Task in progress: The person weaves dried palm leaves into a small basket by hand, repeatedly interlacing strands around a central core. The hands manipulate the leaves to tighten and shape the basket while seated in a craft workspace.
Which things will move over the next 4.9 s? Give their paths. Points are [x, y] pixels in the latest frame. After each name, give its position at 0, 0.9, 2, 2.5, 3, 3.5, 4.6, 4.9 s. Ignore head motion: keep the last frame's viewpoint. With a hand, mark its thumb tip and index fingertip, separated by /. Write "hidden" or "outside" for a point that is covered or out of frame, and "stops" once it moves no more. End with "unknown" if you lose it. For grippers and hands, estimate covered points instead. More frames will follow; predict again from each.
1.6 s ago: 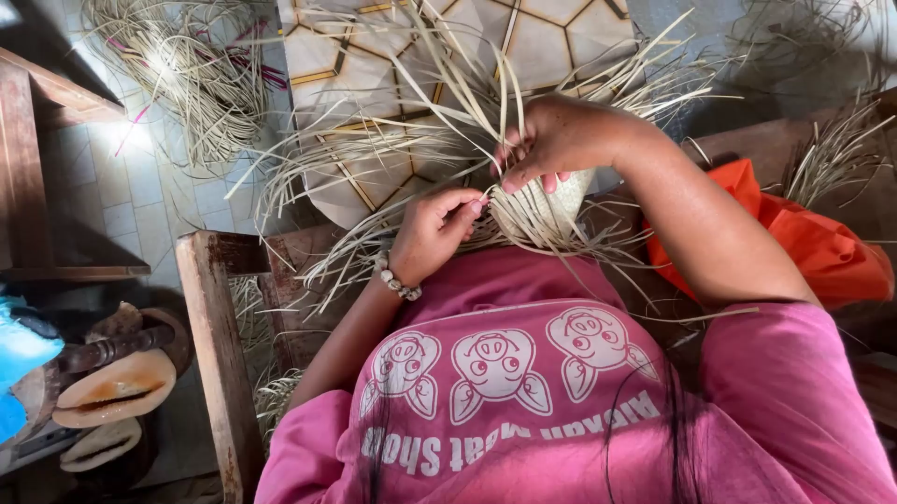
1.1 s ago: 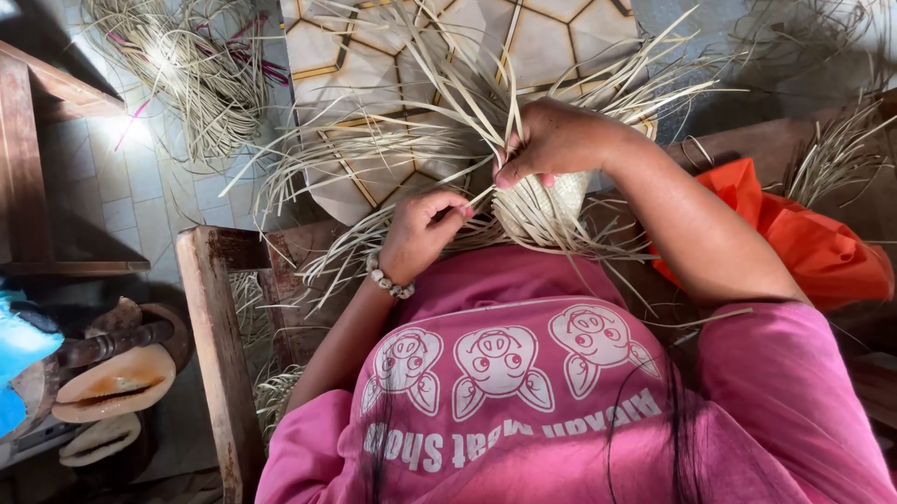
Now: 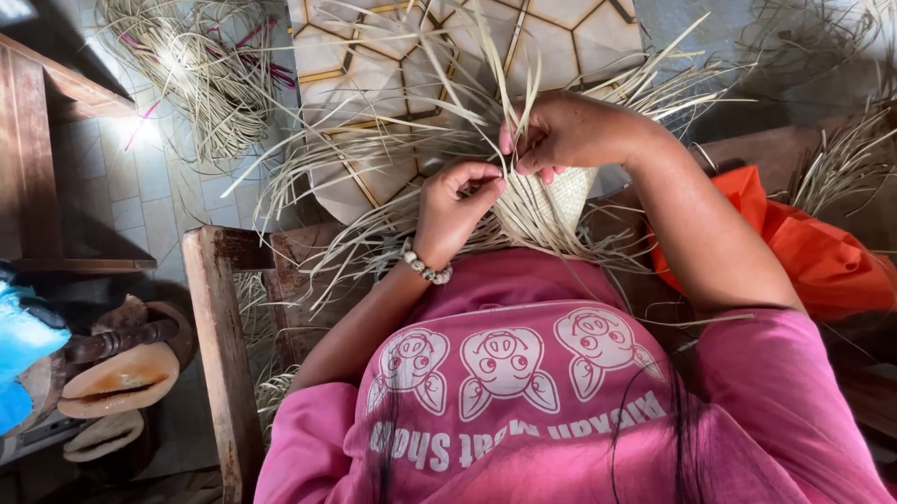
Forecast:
partly woven palm leaf basket: [547, 196] [539, 201] [546, 169] [545, 168] [548, 167] [546, 166] stops
left hand: [501, 183]/[501, 174] [499, 187]/[499, 174] [494, 189]/[493, 181] [461, 163]/[461, 152] [435, 140]/[439, 136] [473, 163]/[472, 153] [470, 141]/[475, 136] [477, 145]/[477, 151]
right hand: [518, 172]/[509, 163] [499, 165]/[493, 172] [517, 239]/[510, 236] [514, 238]/[509, 238] [519, 237]/[509, 241] [530, 232]/[506, 234] [486, 152]/[484, 147] [493, 159]/[486, 158]

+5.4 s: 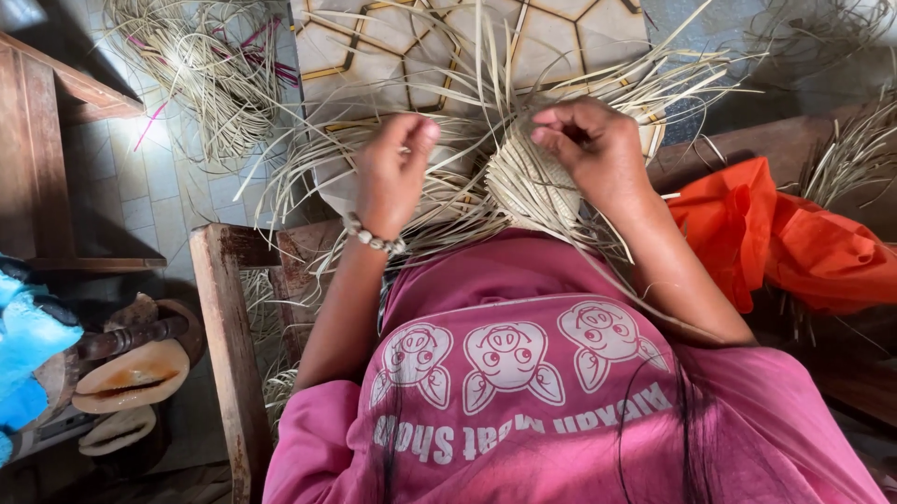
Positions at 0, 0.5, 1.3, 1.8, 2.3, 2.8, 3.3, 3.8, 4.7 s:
partly woven palm leaf basket: [535, 176] [548, 137] [571, 96] [570, 102] [572, 131] [578, 156] [576, 166] [571, 161] [551, 141]
left hand: [431, 127]/[429, 126] [494, 152]/[493, 160] [508, 176]/[511, 158] [487, 118]/[464, 75] [513, 117]/[510, 134] [541, 182]/[519, 197] [543, 181]/[536, 177] [541, 174]/[532, 171] [528, 124]/[529, 126]
right hand: [528, 138]/[533, 123] [510, 209]/[535, 172] [554, 167]/[579, 182] [528, 179]/[555, 184] [568, 222]/[593, 216] [592, 170]/[588, 163] [498, 117]/[510, 115] [481, 104]/[491, 106] [517, 96]/[524, 105]

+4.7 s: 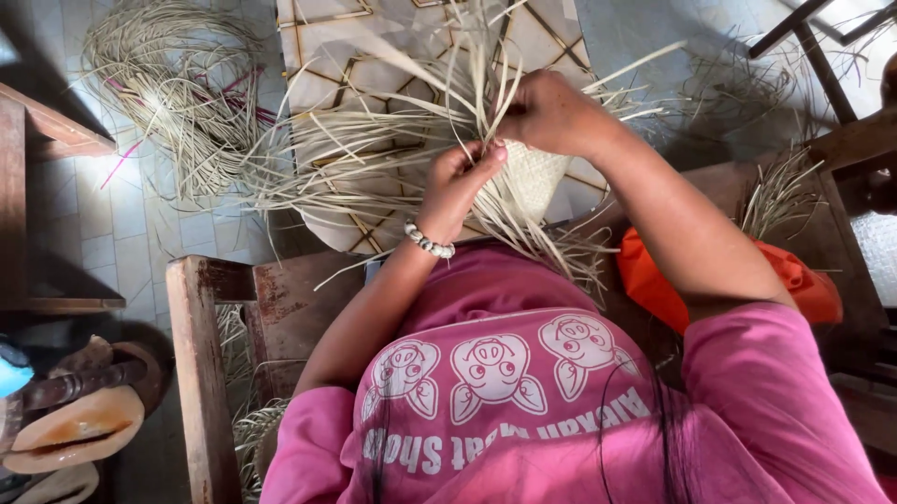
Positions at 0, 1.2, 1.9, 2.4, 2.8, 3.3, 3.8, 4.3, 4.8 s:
partly woven palm leaf basket: [524, 171] [507, 173] [510, 195] [509, 197] [509, 205] [516, 209] [510, 205] [515, 182] [529, 196]
left hand: [504, 156]/[504, 158] [476, 146]/[485, 133] [257, 114]/[271, 96] [464, 174]/[467, 165] [386, 140]/[396, 128] [366, 81]/[364, 77] [480, 177]/[475, 181] [492, 178]/[490, 170] [486, 209]/[486, 214]
right hand: [494, 132]/[500, 140] [485, 134]/[481, 130] [494, 153]/[485, 159] [487, 166]/[485, 164] [488, 174]/[485, 177] [492, 176]/[483, 180] [534, 179]/[524, 193] [501, 195]/[518, 214] [516, 204]/[519, 211]

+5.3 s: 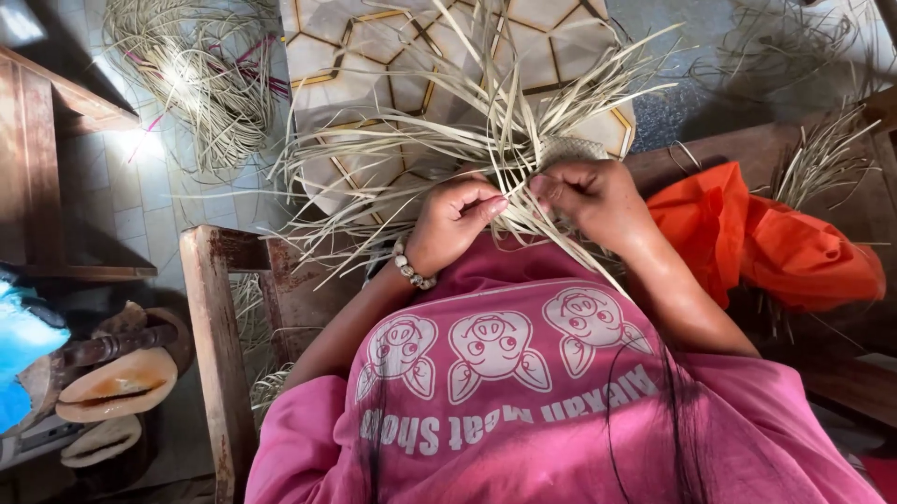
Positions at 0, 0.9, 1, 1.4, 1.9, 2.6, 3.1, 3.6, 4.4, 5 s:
left hand: [506, 203]/[507, 205] [508, 208]/[510, 210] [509, 211]/[513, 214] [512, 215]/[514, 216] [510, 213]/[517, 213] [509, 206]/[511, 206] [506, 209]/[510, 211] [500, 207]/[501, 216] [499, 211]/[487, 232] [498, 208]/[486, 231]
right hand: [528, 181]/[536, 207] [517, 204]/[532, 219] [510, 205]/[526, 222] [544, 184]/[552, 211] [519, 199]/[532, 216] [529, 194]/[535, 186] [516, 186]/[505, 189] [489, 190]/[493, 182] [486, 194]/[489, 191] [492, 227]/[510, 232]

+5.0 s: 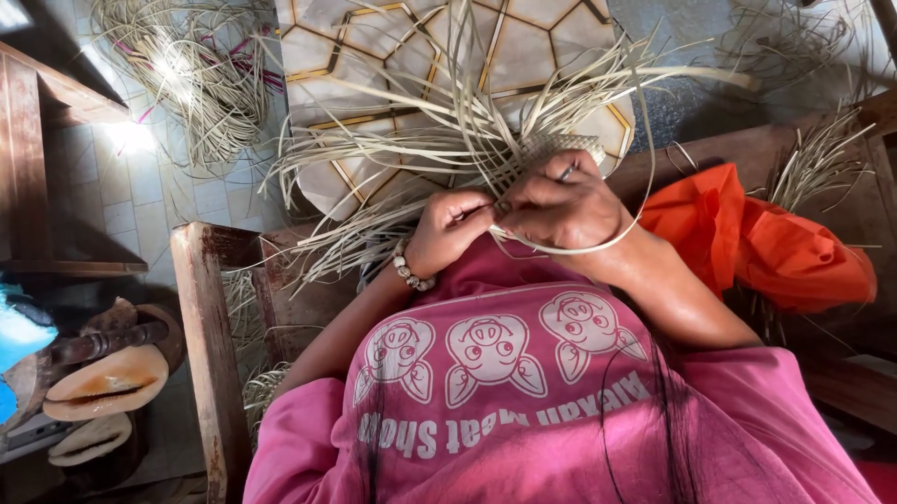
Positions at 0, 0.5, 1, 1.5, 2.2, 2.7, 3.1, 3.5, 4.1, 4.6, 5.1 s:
partly woven palm leaf basket: [551, 167] [556, 167] [556, 166] [554, 168] [547, 159] [555, 164] [550, 163] [545, 167] [532, 155] [545, 175] [543, 196]
left hand: [499, 208]/[486, 231] [497, 207]/[507, 216] [489, 195]/[493, 190] [504, 190]/[498, 191] [487, 188]/[489, 184] [496, 195]/[503, 193] [494, 196]/[496, 186] [486, 186]/[489, 181] [481, 194]/[483, 194] [485, 209]/[486, 213] [495, 218]/[496, 219]
right hand: [494, 228]/[512, 233] [521, 227]/[526, 211] [512, 214]/[512, 208] [503, 187]/[500, 187] [517, 191]/[519, 180] [511, 191]/[517, 184] [497, 214]/[503, 205] [753, 255]/[655, 280] [536, 200]/[540, 163] [594, 138]/[593, 137] [521, 190]/[521, 179]

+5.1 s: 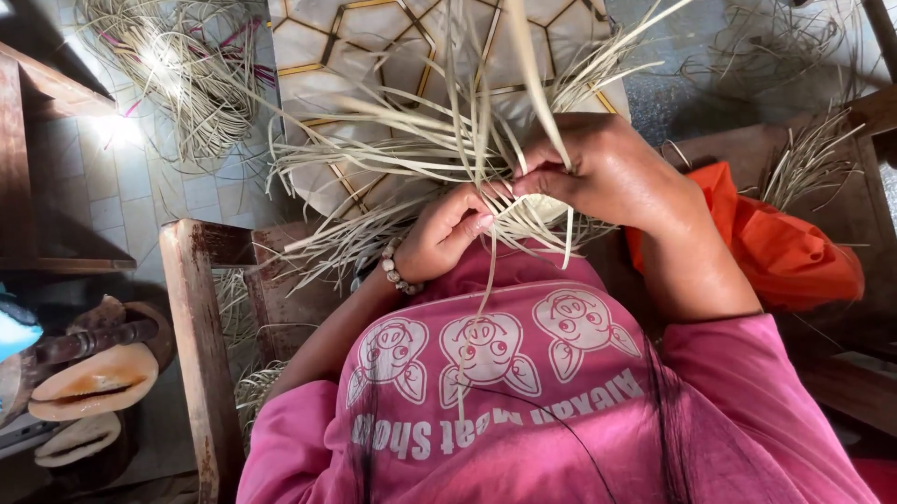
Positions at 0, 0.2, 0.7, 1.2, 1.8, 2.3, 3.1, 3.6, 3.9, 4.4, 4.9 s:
partly woven palm leaf basket: [538, 193] [543, 197] [543, 188] [538, 161] [529, 175] [529, 172] [532, 154] [533, 159] [530, 150] [524, 148] [518, 147]
left hand: [489, 216]/[491, 216] [486, 225]/[487, 227] [494, 216]/[490, 219] [482, 190]/[483, 180] [494, 184]/[487, 174] [489, 182]/[492, 189] [485, 188]/[480, 181] [479, 178]/[480, 169] [481, 182]/[482, 175] [478, 182]/[479, 177] [473, 180]/[477, 178]
right hand: [516, 188]/[516, 176] [504, 180]/[516, 174] [514, 97]/[557, 66] [512, 202]/[509, 198] [497, 155]/[492, 169] [503, 161]/[496, 151] [510, 213]/[508, 203] [526, 192]/[530, 177] [496, 193]/[507, 179] [495, 193]/[507, 175] [488, 195]/[503, 171]

